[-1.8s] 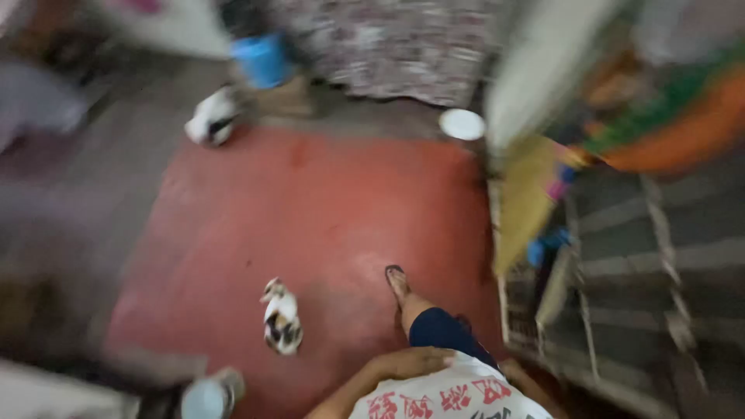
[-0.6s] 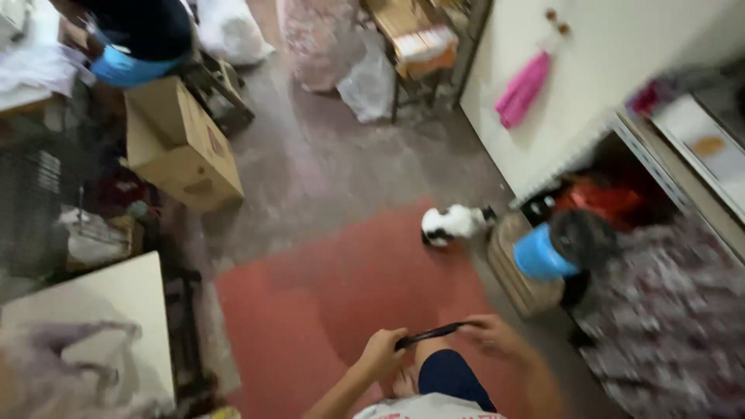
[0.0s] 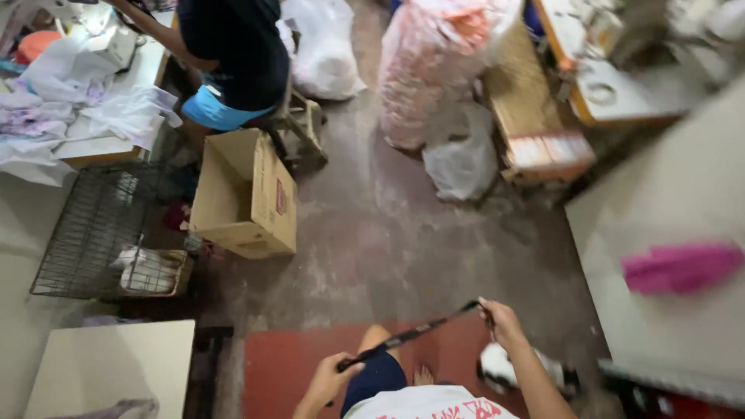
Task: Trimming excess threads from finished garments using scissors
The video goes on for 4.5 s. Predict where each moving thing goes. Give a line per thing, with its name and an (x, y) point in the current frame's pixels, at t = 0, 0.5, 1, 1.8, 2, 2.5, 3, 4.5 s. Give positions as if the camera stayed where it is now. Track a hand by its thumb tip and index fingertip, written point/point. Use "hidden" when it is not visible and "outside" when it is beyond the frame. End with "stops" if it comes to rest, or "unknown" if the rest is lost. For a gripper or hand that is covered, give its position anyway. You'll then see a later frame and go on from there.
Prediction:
black lanyard strap: (410, 334) (372, 142) outside outside outside outside hidden hidden
left hand: (363, 365)/(359, 365) (315, 137)/(311, 141) outside outside outside outside outside outside
right hand: (479, 298)/(479, 306) (429, 130)/(431, 135) (405, 4)/(418, 1) outside outside outside outside outside

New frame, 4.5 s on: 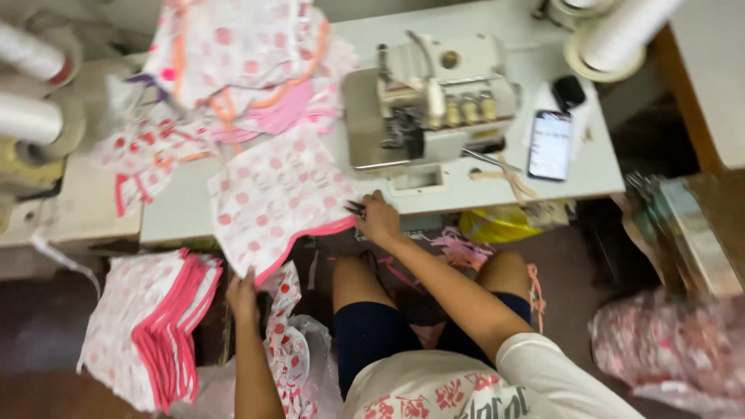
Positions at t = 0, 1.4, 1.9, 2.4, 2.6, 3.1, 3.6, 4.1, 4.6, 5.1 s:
small black thread snips: (357, 209) hidden (465, 322) (465, 315) (371, 282) (335, 292) (447, 200) (653, 194) (635, 209) (590, 290)
white printed garment with pink trim: (283, 198) (520, 297) (515, 299) (507, 300) (483, 309) (483, 309) (483, 309) (483, 309) (483, 309) hidden
white printed garment with pink trim: (283, 326) (362, 300) (367, 296) (369, 301) (359, 308) (350, 310) (423, 273) (544, 247) (537, 253) (573, 281)
left hand: (254, 264)/(246, 263) (442, 310)/(444, 304) (446, 311)/(449, 314) (453, 324)/(454, 316) (451, 327)/(456, 319) (473, 367)/(476, 354) (499, 390)/(507, 384) (466, 362)/(478, 349) (498, 384)/(501, 381) (436, 328)/(432, 330)
right hand: (354, 219)/(364, 209) (511, 312)/(508, 313) (465, 304)/(453, 316) (464, 301)/(464, 312) (368, 290)/(366, 276) (344, 294)/(348, 290) (440, 226)/(428, 225) (622, 218)/(621, 219) (590, 201)/(602, 205) (725, 291)/(727, 293)

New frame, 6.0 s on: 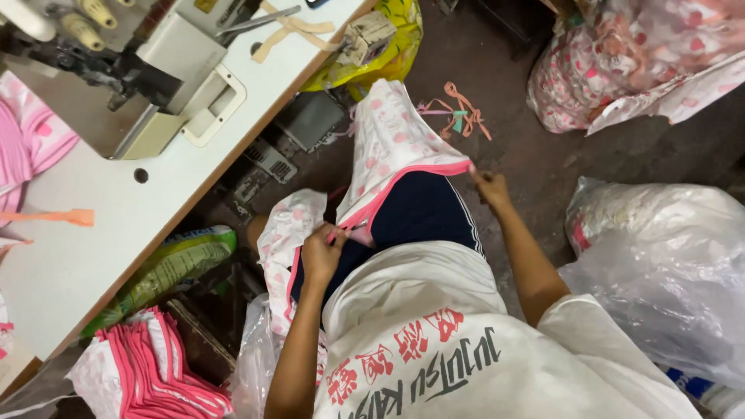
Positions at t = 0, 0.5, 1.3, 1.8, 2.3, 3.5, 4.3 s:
small black thread snips: (485, 177) (478, 167) (528, 167) (364, 228) (292, 263) hidden (502, 189)
white printed garment with pink trim: (393, 149) (396, 150) (418, 157) (393, 168) (386, 173) hidden hidden
white printed garment with pink trim: (285, 239) (285, 239) (285, 239) (274, 268) (265, 278) (403, 116) (401, 141)
left hand: (345, 234)/(342, 234) (347, 234)/(343, 236) (361, 230)/(355, 218) (332, 230)/(332, 227) (342, 238)/(344, 235) (300, 248)/(302, 253) (344, 212)/(340, 214)
right hand: (470, 167)/(472, 176) (482, 152)/(466, 165) (507, 158)/(520, 168) (352, 213)/(356, 230) (294, 274)/(290, 265) unknown

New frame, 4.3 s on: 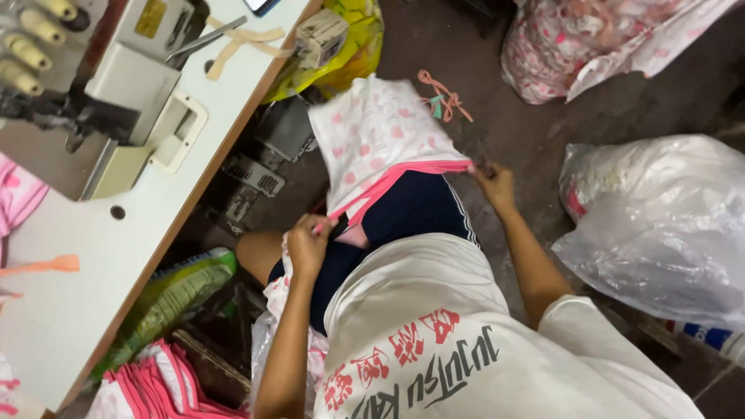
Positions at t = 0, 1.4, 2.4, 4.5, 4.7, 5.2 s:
small black thread snips: (489, 171) (487, 157) hidden hidden outside (488, 151)
white printed garment with pink trim: (378, 140) (370, 153) (339, 173) hidden hidden hidden
white printed garment with pink trim: (283, 291) (283, 291) (285, 302) (338, 114) (306, 152) (365, 130)
left hand: (331, 220)/(327, 223) (311, 237)/(309, 237) (385, 253)/(389, 248) (208, 319)/(237, 304) (164, 215)/(173, 223) (331, 223)/(327, 224)
right hand: (472, 162)/(480, 166) (496, 132)/(484, 148) (268, 245)/(269, 235) outside outside (476, 144)/(482, 150)

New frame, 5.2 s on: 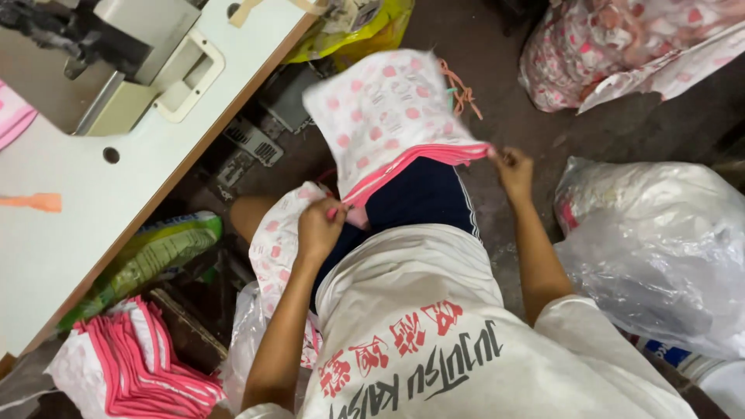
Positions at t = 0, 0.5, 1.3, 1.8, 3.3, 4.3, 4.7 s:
small black thread snips: (506, 158) (480, 160) (497, 160) (489, 153) (262, 213) hidden hidden
white printed garment with pink trim: (390, 119) (391, 130) (395, 132) (390, 135) stops
white printed garment with pink trim: (279, 242) (279, 242) (279, 242) (279, 242) (245, 274) (222, 196) (331, 156)
left hand: (345, 209)/(341, 210) (342, 216)/(341, 214) (335, 220)/(330, 215) (334, 216)/(330, 212) (388, 242)/(385, 242) (317, 279)/(315, 270) (223, 307)/(232, 306)
right hand: (496, 149)/(500, 156) (487, 146)/(470, 158) (505, 141)/(488, 152) (490, 138)/(475, 153) (268, 224)/(259, 216) (205, 84)/(203, 71) outside

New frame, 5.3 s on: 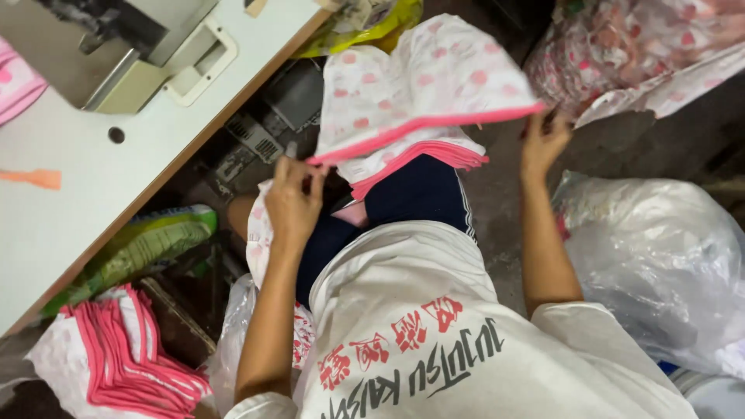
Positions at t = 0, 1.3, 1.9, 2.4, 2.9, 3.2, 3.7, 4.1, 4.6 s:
small black thread snips: hidden (499, 165) (427, 173) (324, 200) (255, 238) (274, 216) (274, 235) (257, 223) hidden
white printed garment with pink trim: (419, 87) (404, 125) (374, 132) (351, 137) stops
white printed garment with pink trim: (261, 233) (261, 233) (224, 246) (240, 258) (220, 278) (228, 273) (226, 280) (226, 279) (192, 158)
left hand: (328, 171)/(317, 178) (327, 209)/(318, 205) (303, 201)/(306, 202) (333, 203)/(335, 204) (384, 229)/(387, 228) (381, 231)/(376, 235) (389, 231)/(396, 227) (407, 237)/(416, 232) (343, 256)/(346, 247)
right hand: (537, 109)/(535, 118) (514, 147)/(498, 160) (424, 160)/(418, 182) (314, 196)/(320, 208) (265, 262)/(263, 256) (277, 237)/(282, 224) (281, 234)/(276, 228) (262, 232)/(262, 230) outside

